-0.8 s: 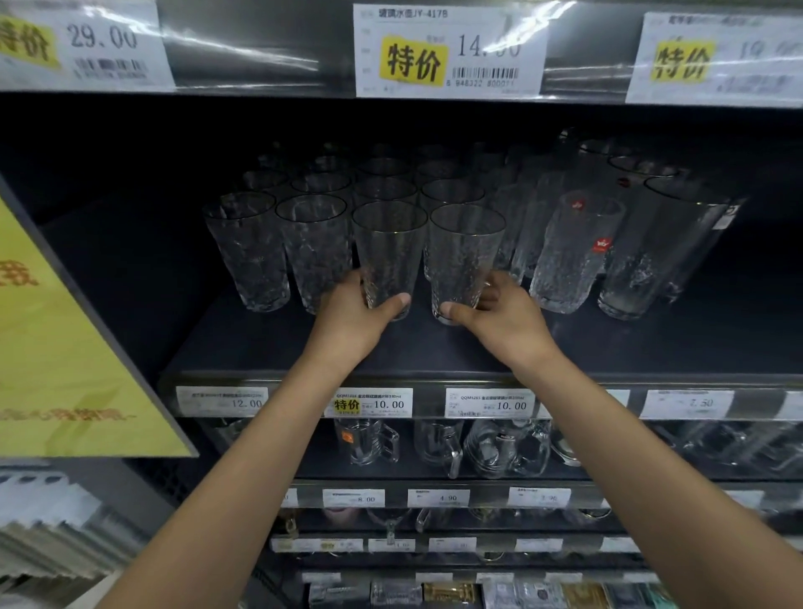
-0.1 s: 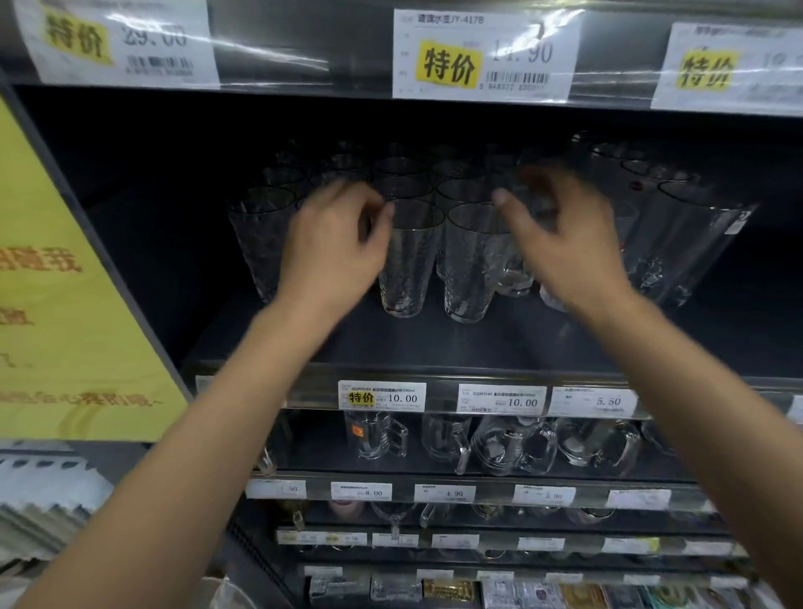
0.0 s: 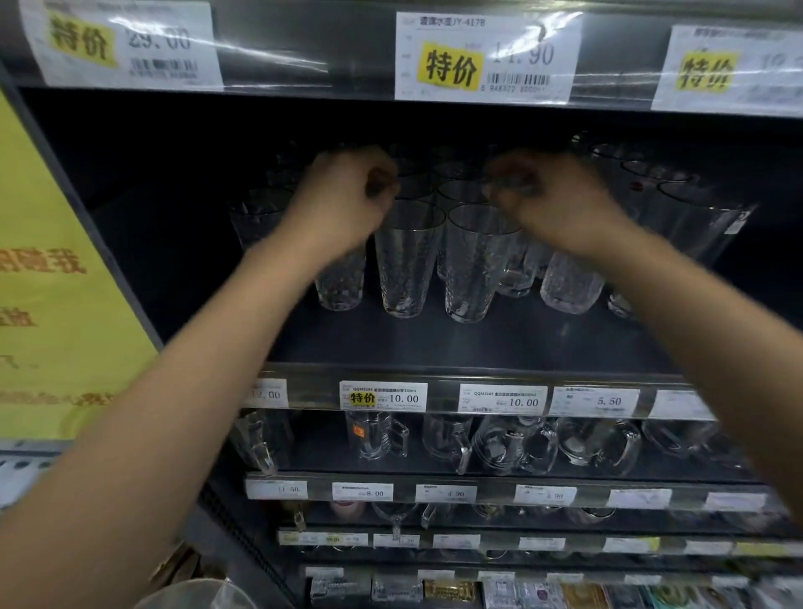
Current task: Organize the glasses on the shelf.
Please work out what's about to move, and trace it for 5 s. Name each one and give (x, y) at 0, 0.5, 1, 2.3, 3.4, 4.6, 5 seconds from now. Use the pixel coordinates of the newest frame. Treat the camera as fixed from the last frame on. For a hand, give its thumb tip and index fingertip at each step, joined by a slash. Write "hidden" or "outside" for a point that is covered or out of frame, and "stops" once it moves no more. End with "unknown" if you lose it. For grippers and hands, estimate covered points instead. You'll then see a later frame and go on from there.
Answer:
diamond-patterned glass tumbler: (339, 264) (339, 264) (339, 264) (339, 264) (339, 264) (331, 252) (327, 250)
left hand: (391, 186)/(391, 177) (416, 220)/(410, 214) (410, 220)/(414, 212) (412, 223)/(412, 216) (279, 136)/(282, 116) (289, 275)/(256, 240) (285, 274)/(254, 236)
right hand: (484, 187)/(484, 171) (466, 223)/(461, 213) (461, 225)/(460, 212) (456, 226)/(455, 211) (390, 196)/(390, 185) (328, 240)/(342, 210) (323, 241)/(338, 212)

